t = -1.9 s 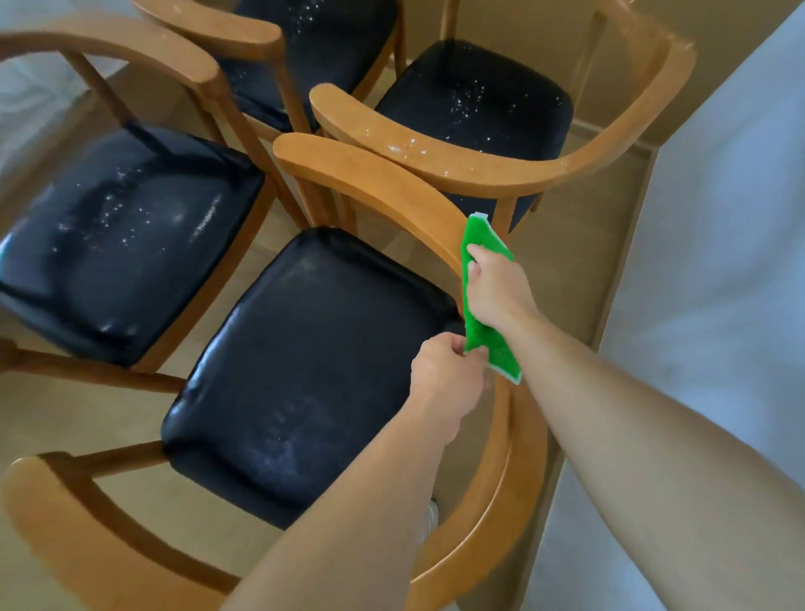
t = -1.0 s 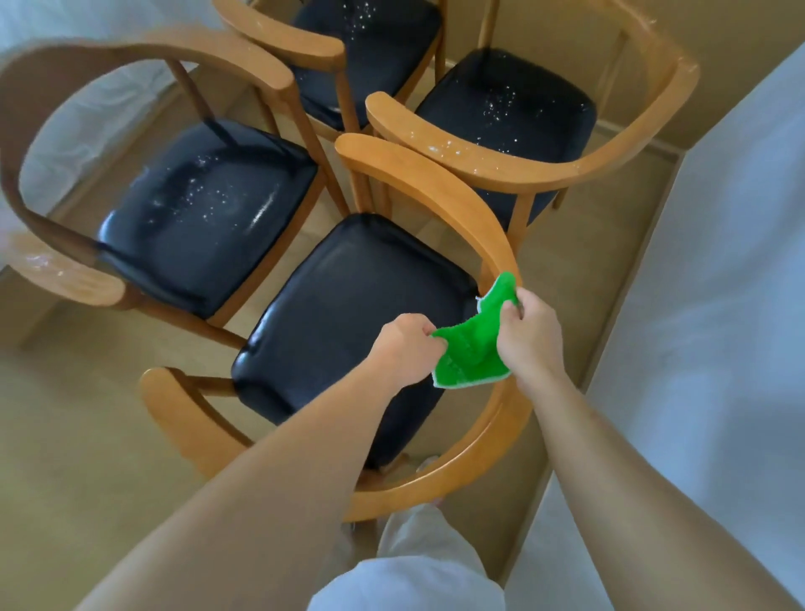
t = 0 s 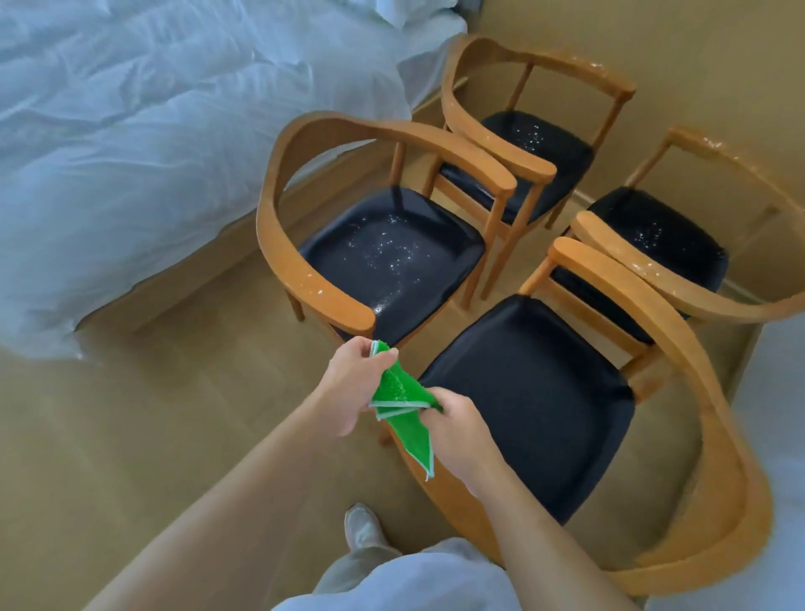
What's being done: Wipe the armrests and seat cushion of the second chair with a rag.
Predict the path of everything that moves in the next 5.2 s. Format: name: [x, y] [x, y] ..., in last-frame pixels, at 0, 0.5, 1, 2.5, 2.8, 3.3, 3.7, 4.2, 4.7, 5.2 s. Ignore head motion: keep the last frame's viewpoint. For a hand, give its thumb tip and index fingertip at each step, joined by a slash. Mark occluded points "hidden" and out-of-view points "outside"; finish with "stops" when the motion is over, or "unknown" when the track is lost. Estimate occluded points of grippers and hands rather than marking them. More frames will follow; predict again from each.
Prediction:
green rag with white trim: [402, 406] [342, 389] [346, 312] [340, 299] [341, 302] [320, 285] [352, 307] [307, 276] [339, 301] [299, 272]
left hand: [393, 349]/[388, 356] [331, 321]/[327, 361] [342, 280]/[351, 291] [279, 263]/[278, 273] [280, 266]/[277, 276] [270, 255]/[302, 232] [255, 239]/[291, 212] [261, 243]/[289, 225] [254, 236]/[287, 222] [248, 238]/[291, 224]
right hand: [422, 410]/[404, 414] [389, 342]/[360, 348] [399, 291]/[395, 310] [319, 286]/[348, 287] [334, 295]/[352, 292] [312, 275]/[335, 279] [345, 297]/[367, 304] [297, 263]/[320, 267] [342, 281]/[334, 298] [300, 252]/[307, 267]

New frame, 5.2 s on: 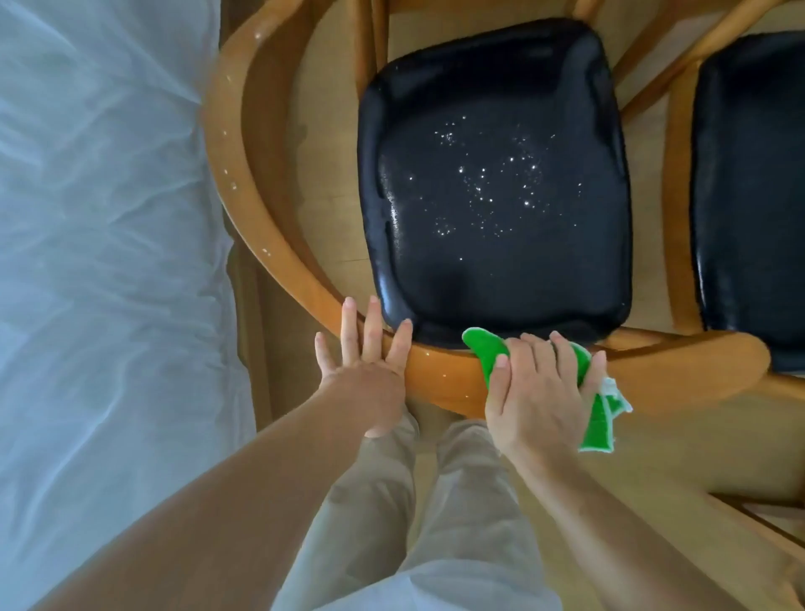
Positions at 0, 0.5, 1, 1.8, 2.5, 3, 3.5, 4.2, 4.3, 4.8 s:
green rag with white trim: [547, 382] [370, 325] [390, 353] [239, 146] [223, 144] [268, 84] outside outside outside outside
left hand: [382, 398]/[400, 315] [295, 377]/[274, 311] [301, 381]/[304, 336] [203, 216]/[179, 145] [209, 153]/[216, 82] [247, 55]/[277, 17] outside outside outside outside
right hand: [512, 356]/[516, 352] [316, 290]/[335, 289] [349, 330]/[366, 310] [200, 121]/[239, 75] [199, 128]/[244, 96] [239, 84]/[279, 17] outside outside outside outside

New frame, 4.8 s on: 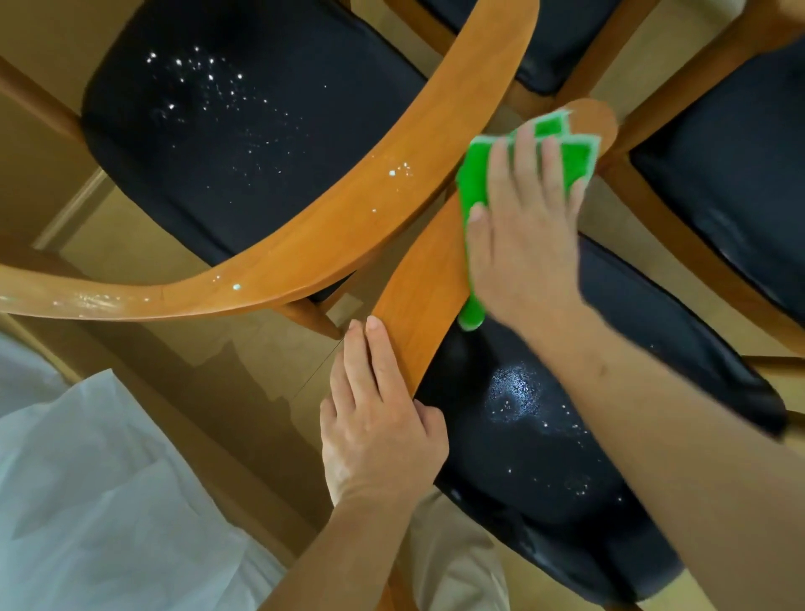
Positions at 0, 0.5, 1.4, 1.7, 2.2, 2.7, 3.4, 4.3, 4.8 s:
green rag with white trim: [518, 195] [547, 165] [567, 155] [507, 225] [491, 248] [528, 307] [518, 358] [528, 360] [538, 372]
right hand: [485, 200]/[511, 137] [520, 161]/[535, 107] [575, 122]/[636, 102] [518, 187]/[582, 182] [538, 211]/[505, 206] [568, 257]/[533, 277] [474, 366]/[487, 327] [491, 360]/[505, 322] [513, 377]/[519, 339]

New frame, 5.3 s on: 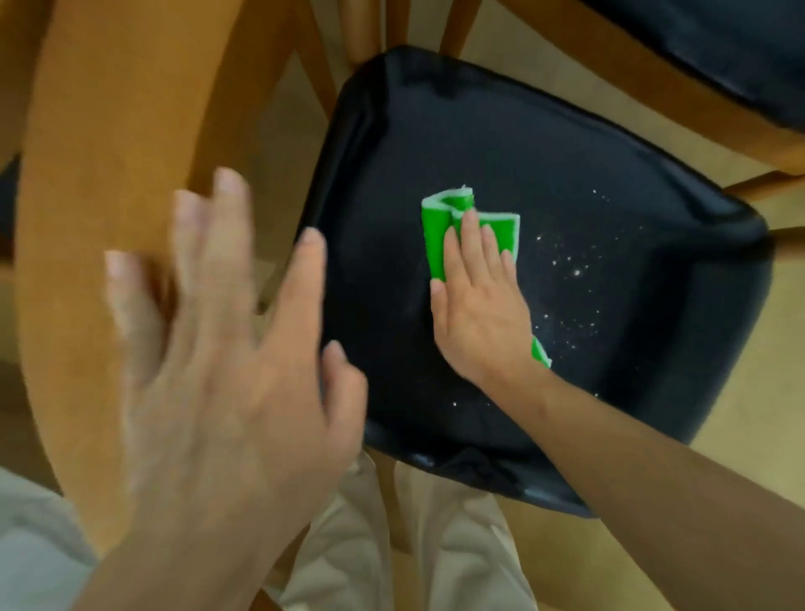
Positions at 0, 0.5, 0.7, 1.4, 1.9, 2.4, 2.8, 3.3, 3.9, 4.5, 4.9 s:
green rag with white trim: [475, 265] [508, 262] [552, 213] [527, 259] [542, 245] [498, 279] [494, 288] [501, 287] [681, 265] [587, 293] [723, 261]
left hand: [325, 346]/[298, 223] [378, 198]/[372, 80] [384, 256]/[382, 165] [396, 399]/[360, 240] [394, 397]/[360, 245] [390, 401]/[352, 248] [392, 403]/[350, 247] [393, 405]/[350, 249] [398, 404]/[354, 248] [398, 406]/[346, 250] [398, 404]/[344, 250]
right hand: [440, 277]/[459, 232] [488, 259]/[514, 216] [525, 200]/[565, 159] [506, 255]/[531, 212] [502, 255]/[539, 218] [453, 295]/[470, 254] [454, 296]/[478, 239] [489, 277]/[497, 234] [689, 229]/[719, 210] [569, 283]/[584, 251] [752, 215]/[748, 215]

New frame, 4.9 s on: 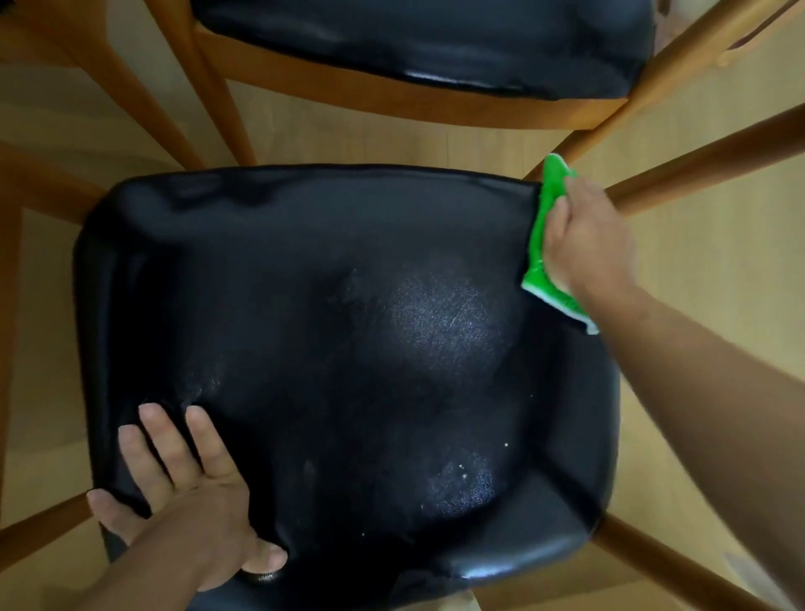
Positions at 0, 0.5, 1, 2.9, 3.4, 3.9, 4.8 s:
green rag with white trim: [562, 246] [519, 364] [557, 247] [554, 246] [544, 257] [537, 331] [512, 403]
left hand: [301, 571]/[154, 434] [311, 567]/[152, 439] [301, 578]/[158, 432] [304, 578]/[174, 420] [297, 578]/[180, 417] [296, 583]/[166, 420] unknown
right hand: [562, 198]/[563, 193] [474, 385]/[507, 343] [539, 205]/[559, 179] [529, 238]/[548, 197] [514, 251]/[535, 202] [494, 362]/[520, 306] [465, 431]/[505, 379]

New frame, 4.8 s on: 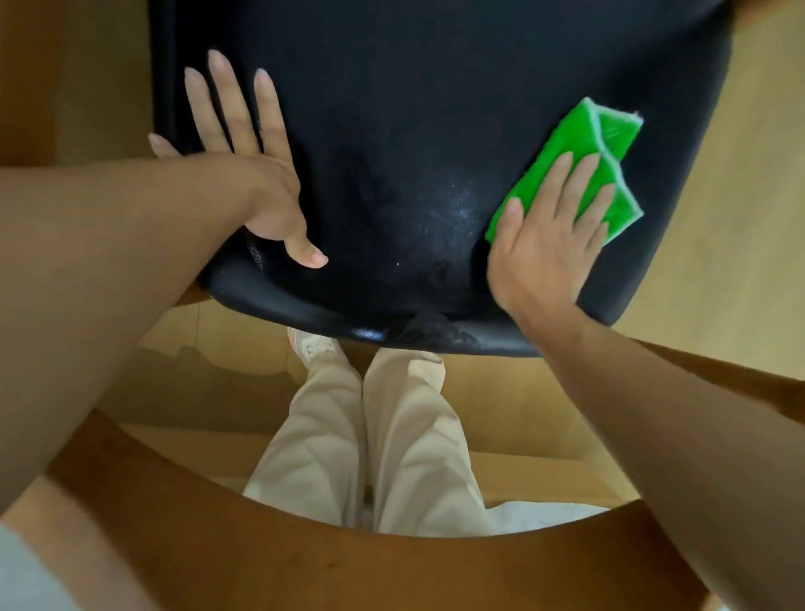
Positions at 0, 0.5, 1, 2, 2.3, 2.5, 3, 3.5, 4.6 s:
green rag with white trim: [572, 183] [544, 169] [580, 182] [350, 147] [324, 287] [289, 246] [228, 140] [263, 245] [334, 47]
right hand: [517, 202]/[570, 164] [499, 184]/[555, 139] [542, 198]/[586, 153] [309, 193]/[305, 129] [324, 350]/[288, 311] [264, 283]/[224, 244] [168, 180]/[129, 108] [247, 309]/[202, 259] [278, 61]/outside

